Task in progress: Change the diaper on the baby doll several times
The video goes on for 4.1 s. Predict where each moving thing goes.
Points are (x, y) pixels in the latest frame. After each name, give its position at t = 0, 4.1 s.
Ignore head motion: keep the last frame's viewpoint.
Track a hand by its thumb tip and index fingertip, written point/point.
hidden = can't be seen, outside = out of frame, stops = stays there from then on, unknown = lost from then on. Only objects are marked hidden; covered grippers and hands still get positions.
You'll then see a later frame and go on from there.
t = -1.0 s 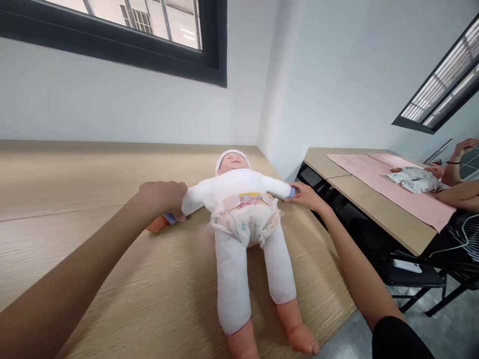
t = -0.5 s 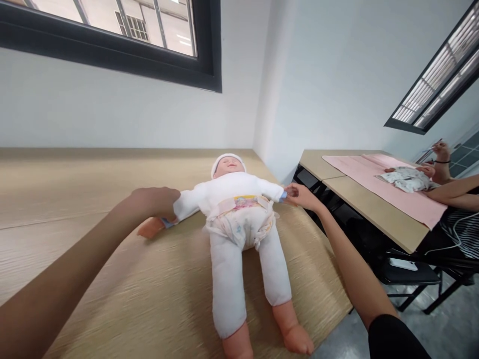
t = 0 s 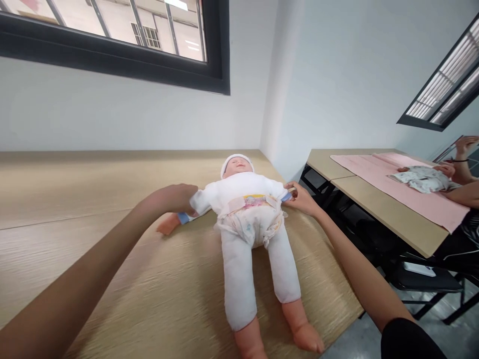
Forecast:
left hand: (192, 213)/(191, 209) (194, 203)/(193, 192)

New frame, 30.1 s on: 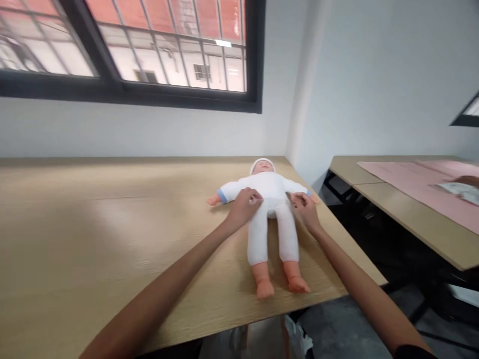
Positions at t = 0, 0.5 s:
left hand: (257, 198)/(256, 199) (255, 208)/(257, 211)
right hand: (289, 196)/(288, 197) (281, 202)/(280, 209)

